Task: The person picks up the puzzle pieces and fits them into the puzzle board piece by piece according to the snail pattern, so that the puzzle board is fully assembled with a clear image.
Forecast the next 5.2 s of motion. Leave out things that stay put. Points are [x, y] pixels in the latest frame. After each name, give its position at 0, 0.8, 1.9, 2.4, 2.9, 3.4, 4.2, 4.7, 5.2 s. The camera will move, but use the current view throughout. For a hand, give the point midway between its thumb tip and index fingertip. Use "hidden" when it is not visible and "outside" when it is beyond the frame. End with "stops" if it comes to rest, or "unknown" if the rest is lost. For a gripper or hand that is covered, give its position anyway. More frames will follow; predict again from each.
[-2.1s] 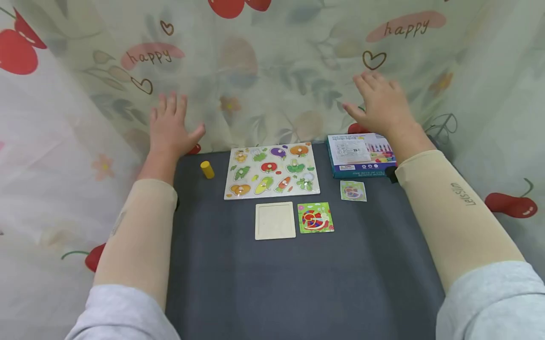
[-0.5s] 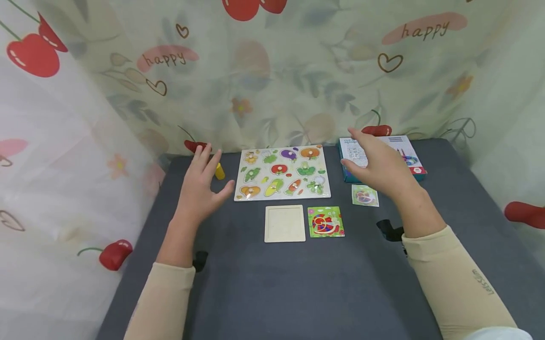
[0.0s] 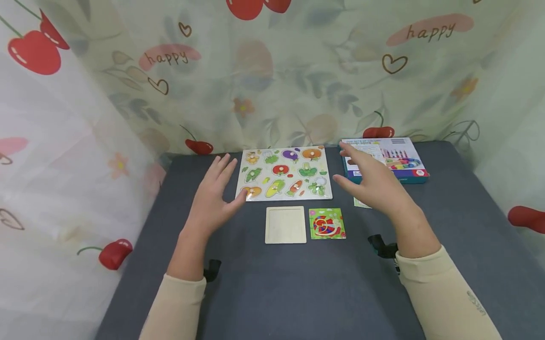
green corner puzzle piece with pink flower: [314, 212] [314, 212] [314, 212] [314, 212] [315, 213] [314, 213] [314, 210] [308, 204] [295, 201]
left hand: [242, 177] [260, 199] [271, 217] [269, 221] stops
right hand: [334, 162] [317, 196] [312, 212] [312, 213] [312, 213] [314, 212] [313, 209] [308, 204] [295, 201]

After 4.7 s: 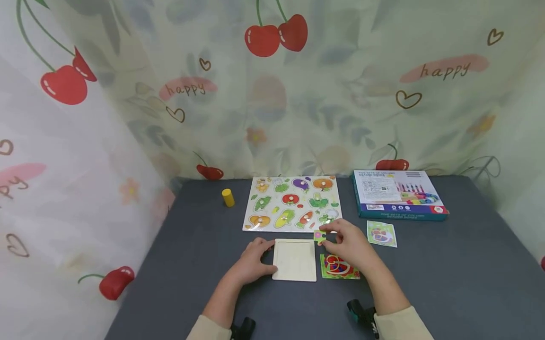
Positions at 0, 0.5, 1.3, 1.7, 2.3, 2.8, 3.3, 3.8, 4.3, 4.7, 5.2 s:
green corner puzzle piece with pink flower: [319, 236] [305, 232] [285, 241] stops
right hand: [319, 235] [305, 231] [285, 238] [283, 241] [284, 244] [284, 244] [288, 240] [299, 234] [314, 229] [330, 229] [334, 241]

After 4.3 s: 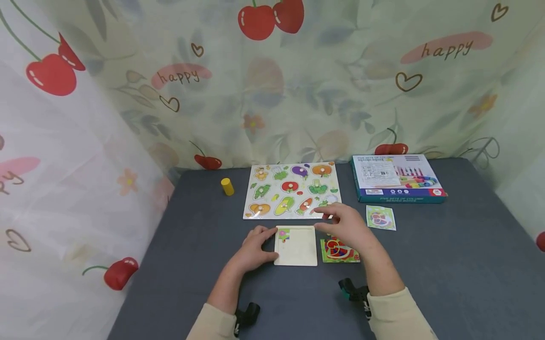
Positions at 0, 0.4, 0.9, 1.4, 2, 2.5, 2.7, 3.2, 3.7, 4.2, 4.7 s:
green edge puzzle piece with two tabs: [337, 234] [337, 234] [337, 234] [336, 233] [337, 232] [336, 234] [336, 233] [335, 229] [329, 221] [317, 218] [305, 219]
right hand: [314, 217] [330, 216] [334, 228] [333, 232] [333, 231] [334, 232] [334, 233] [333, 227] [327, 220] [317, 218] [305, 220]

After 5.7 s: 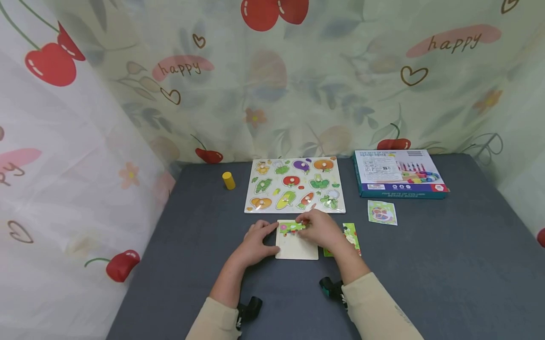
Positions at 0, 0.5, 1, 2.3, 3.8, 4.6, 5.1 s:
right hand: [295, 226] [296, 227] [295, 226] [302, 222] [341, 218] [348, 227] [349, 226]

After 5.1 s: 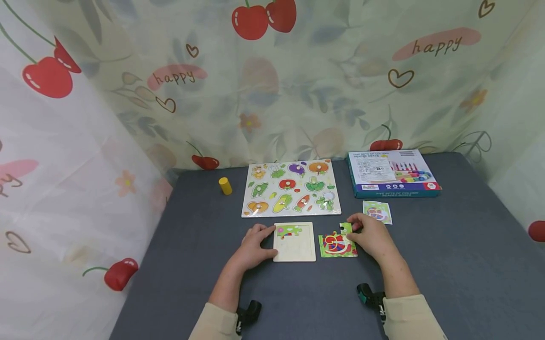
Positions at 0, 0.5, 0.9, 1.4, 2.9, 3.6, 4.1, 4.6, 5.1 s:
green corner puzzle piece with pale spots: [347, 228] [348, 226] [346, 218] [333, 209] [306, 226] stops
right hand: [345, 227] [346, 224] [343, 216] [332, 208] [305, 223] [300, 229] stops

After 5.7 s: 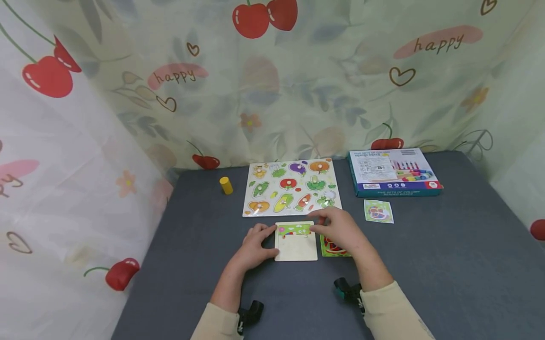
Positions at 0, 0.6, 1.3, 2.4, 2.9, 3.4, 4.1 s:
puzzle piece with red snail shell and green edge: [326, 241] [326, 241] [328, 239] [328, 238] [328, 232] [323, 222] [303, 211]
right hand: [308, 221] [320, 222] [326, 237] [327, 237] [327, 232] [321, 222] [303, 212]

